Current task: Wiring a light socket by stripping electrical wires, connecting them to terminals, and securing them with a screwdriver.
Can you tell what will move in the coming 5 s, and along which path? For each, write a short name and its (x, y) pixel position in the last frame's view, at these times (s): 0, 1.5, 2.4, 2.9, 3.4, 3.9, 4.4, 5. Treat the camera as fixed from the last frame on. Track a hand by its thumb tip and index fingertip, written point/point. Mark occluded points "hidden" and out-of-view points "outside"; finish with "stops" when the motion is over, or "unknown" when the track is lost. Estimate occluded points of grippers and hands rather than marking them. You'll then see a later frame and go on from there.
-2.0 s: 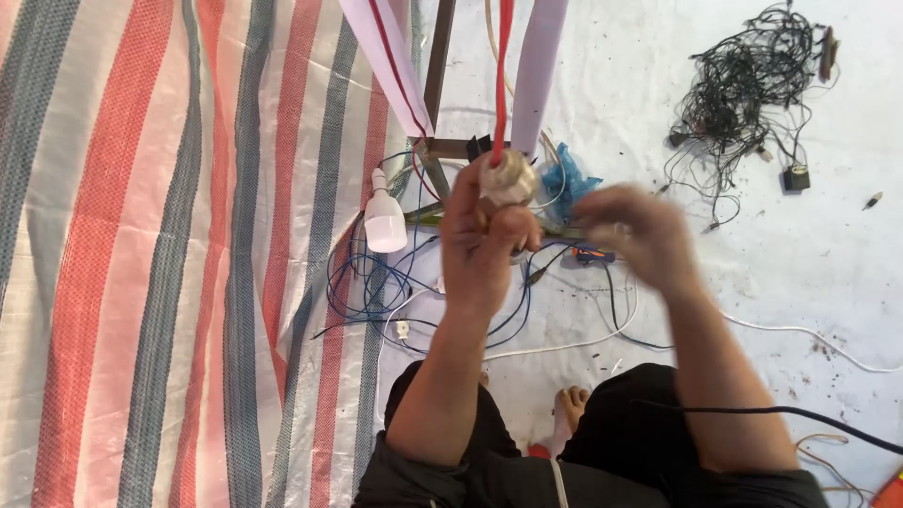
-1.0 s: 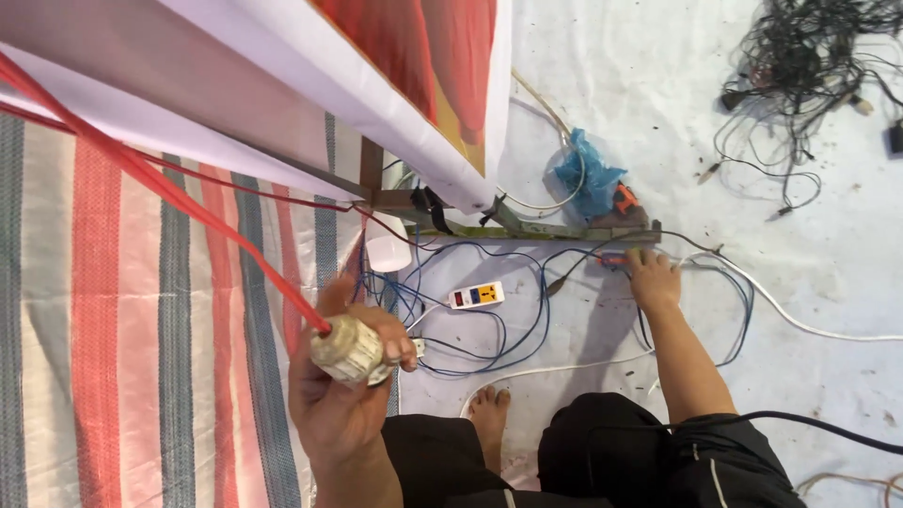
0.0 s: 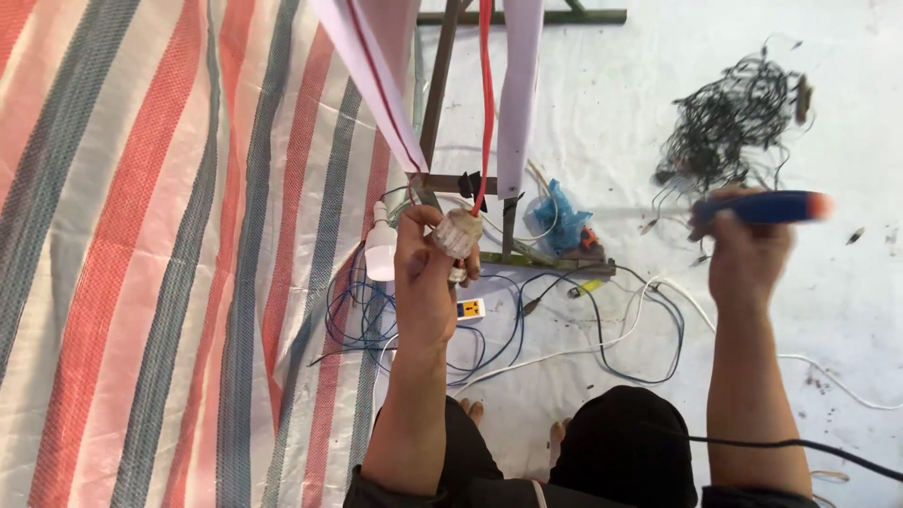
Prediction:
blue and orange screwdriver: (748, 209) hidden (709, 310) hidden hidden hidden (680, 306) (668, 304)
beige ribbed socket cap: (457, 233) (467, 229) (466, 234) (441, 225) (446, 209) (423, 212) (427, 204) (441, 208)
white socket core with terminals: (457, 272) (473, 264) (470, 266) (449, 254) (453, 245) (439, 246) stops
red electrical wire: (487, 113) (487, 104) (490, 107) (454, 107) (448, 101) (427, 103) (428, 102) (452, 102)
left hand: (458, 238)/(440, 224) (467, 234)/(472, 207) (469, 226)/(458, 229) (446, 223)/(446, 221) (441, 213)/(452, 198) (420, 209)/(427, 207) (395, 216)/(432, 192) (404, 212)/(432, 213)
right hand: (720, 221)/(741, 196) (715, 309)/(781, 265) (722, 283)/(893, 225) (751, 318)/(872, 274) (775, 313)/(870, 270) (767, 303)/(814, 276) (819, 272)/(846, 257) (819, 273)/(840, 250)

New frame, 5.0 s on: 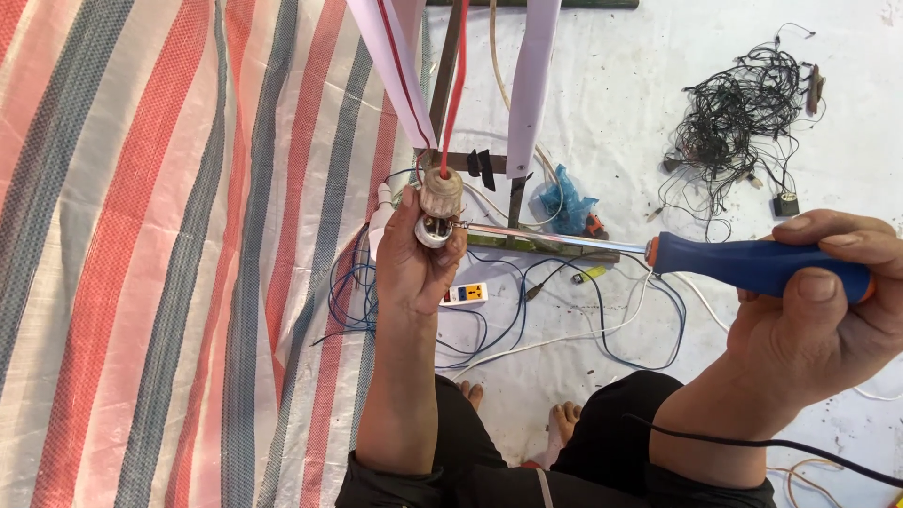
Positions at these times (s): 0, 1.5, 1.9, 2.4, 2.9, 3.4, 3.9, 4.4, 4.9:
blue and orange screwdriver: (705, 261) (581, 255) (507, 286) (583, 216) (597, 210) (627, 193) (614, 207) (590, 204) (579, 238)
beige ribbed socket cap: (442, 193) (432, 194) (445, 189) (533, 212) (544, 178) (584, 158) (570, 157) (521, 196) (475, 177)
white socket core with terminals: (433, 230) (423, 236) (441, 232) (520, 265) (528, 264) (543, 246) (515, 223) (495, 223) (456, 211)
red electrical wire: (457, 85) (470, 92) (481, 91) (554, 100) (573, 83) (617, 79) (597, 79) (535, 89) (505, 85)
left hand: (404, 195)/(432, 198) (395, 197)/(420, 204) (409, 197)/(435, 205) (529, 239)/(534, 225) (527, 242)/(540, 229) (547, 259)/(556, 219) (517, 237)/(522, 198) (468, 216)/(502, 197) (442, 208)/(456, 176)
right hand: (818, 266)/(839, 246) (579, 270)/(564, 237) (506, 292)/(496, 276) (519, 247)/(523, 219) (532, 226)/(538, 221) (553, 189)/(567, 193) (525, 227)/(542, 208) (604, 215)/(577, 195) (588, 248)/(583, 228)

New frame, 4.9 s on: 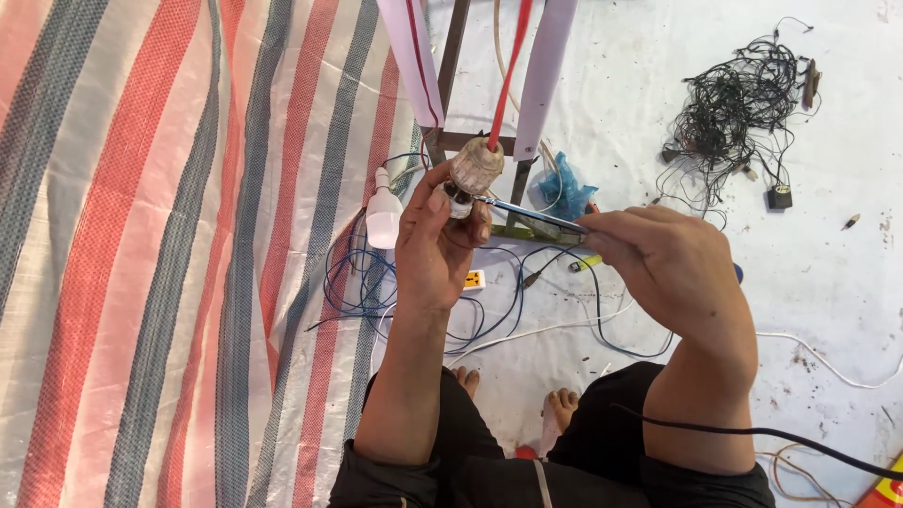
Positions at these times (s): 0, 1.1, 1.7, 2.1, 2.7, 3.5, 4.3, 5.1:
blue and orange screwdriver: (581, 230) (620, 228) (608, 216) (613, 218) (619, 221) (656, 216) (625, 205) (637, 220)
beige ribbed socket cap: (477, 165) (476, 160) (560, 173) (543, 187) (569, 173) (589, 191) (494, 278) (480, 244)
white socket core with terminals: (456, 200) (455, 199) (539, 229) (498, 188) (553, 238) hidden hidden (489, 269)
red electrical wire: (511, 71) (500, 75) (568, 83) (555, 85) (583, 85) (599, 90) (603, 113) (596, 114)
left hand: (442, 197)/(457, 163) (444, 201)/(462, 165) (553, 251)/(539, 183) (515, 205)/(504, 164) (563, 252)/(571, 226) (604, 201)/(604, 166) (490, 270)/(492, 265) (458, 223)/(455, 218)
right hand: (591, 241)/(586, 221) (621, 205)/(632, 211) (548, 199)/(548, 202) (535, 222)/(547, 229) (567, 198)/(565, 205) (598, 218)/(599, 224) (573, 179)/(570, 188) (573, 205)/(571, 195)

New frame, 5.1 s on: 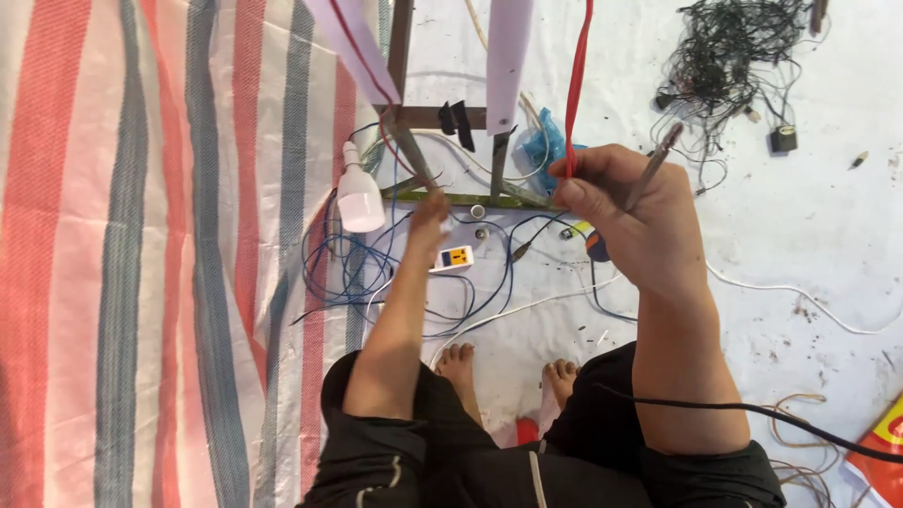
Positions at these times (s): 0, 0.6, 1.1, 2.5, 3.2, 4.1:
blue and orange screwdriver: (629, 202) (669, 199) (636, 246) (616, 248) (628, 256) (677, 308)
red electrical wire: (577, 78) (637, 69) (692, 69) (628, 66) (441, 32) (569, 218)
left hand: (441, 196)/(439, 190) (436, 310)/(425, 280) (447, 302)/(440, 275) (476, 225)/(488, 206) (570, 245)/(547, 220) (563, 231)/(546, 240)
right hand: (556, 188)/(553, 176) (607, 185)/(595, 169) (627, 211)/(617, 192) (571, 220)/(552, 226) (569, 236)/(588, 156) (580, 216)/(620, 209)

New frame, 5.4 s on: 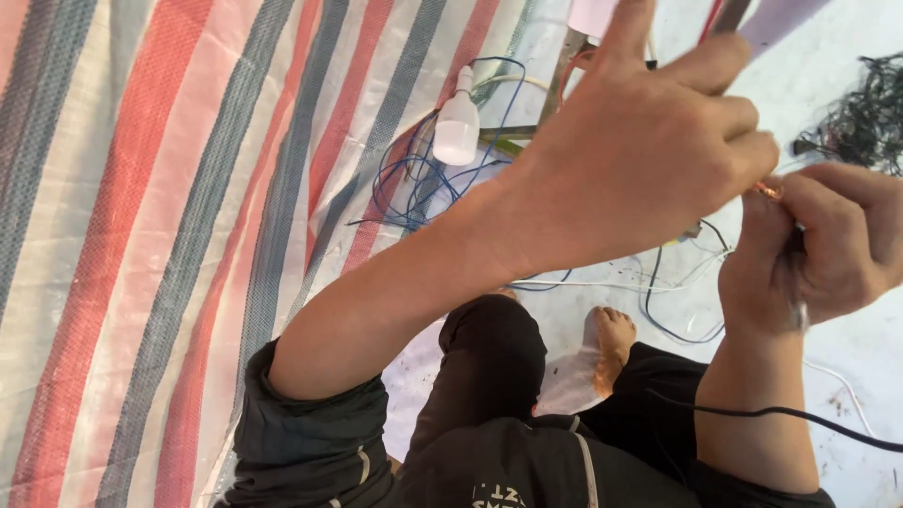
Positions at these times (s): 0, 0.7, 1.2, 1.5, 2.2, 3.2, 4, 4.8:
blue and orange screwdriver: (799, 275) (790, 267) (787, 284) (715, 276) (778, 294) (749, 279) (781, 255) (748, 246)
red electrical wire: (763, 188) outside outside outside outside outside outside outside
left hand: (738, 139)/(720, 149) (765, 160)/(761, 168) (736, 200)/(765, 168) (733, 194)/(724, 196) (793, 195)/(802, 176) (746, 137)/(748, 104) (746, 172)/(754, 150) (713, 148)/(722, 126)
right hand: (774, 172)/(769, 195) (770, 213)/(754, 210) (741, 230)/(739, 218) (722, 216)/(725, 212) (745, 237)/(813, 218) (728, 208)/(783, 206) (704, 212)/(730, 195) (686, 218)/(702, 192)

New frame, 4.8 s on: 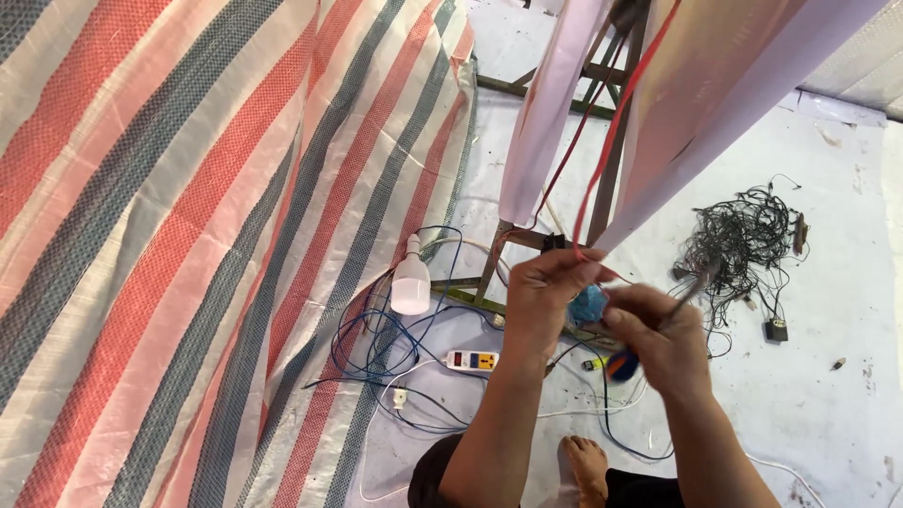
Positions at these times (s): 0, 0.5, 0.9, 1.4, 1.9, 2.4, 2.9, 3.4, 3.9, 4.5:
blue and orange screwdriver: (652, 333) (673, 328) (651, 326) (665, 323) (679, 302) (721, 307) (736, 347) (671, 338) (700, 325) (711, 314)
red electrical wire: (614, 130) (693, 152) (658, 144) (645, 155) (679, 190) (728, 232) (719, 301) (708, 254) (859, 180) (825, 164)
white LED bulb with holder: (411, 284) (411, 284) (411, 284) (411, 284) (411, 284) (404, 277) (404, 287) (423, 322) (564, 373) (577, 380)
left hand: (599, 268)/(600, 252) (628, 281)/(628, 266) (603, 269)/(610, 254) (601, 270)/(605, 262) (623, 282)/(627, 271) (412, 292)/(391, 278) (427, 311)/(385, 306) (443, 368)/(382, 328) (541, 397)/(503, 426) (521, 414)/(472, 345)
right hand: (601, 318)/(606, 296) (647, 298)/(641, 299) (630, 299)/(631, 318) (622, 295)/(623, 299) (668, 263)/(648, 230) (723, 247)/(708, 243) (778, 279)/(753, 277) (662, 310)/(679, 266) (650, 322)/(703, 274) (645, 318)/(689, 278)

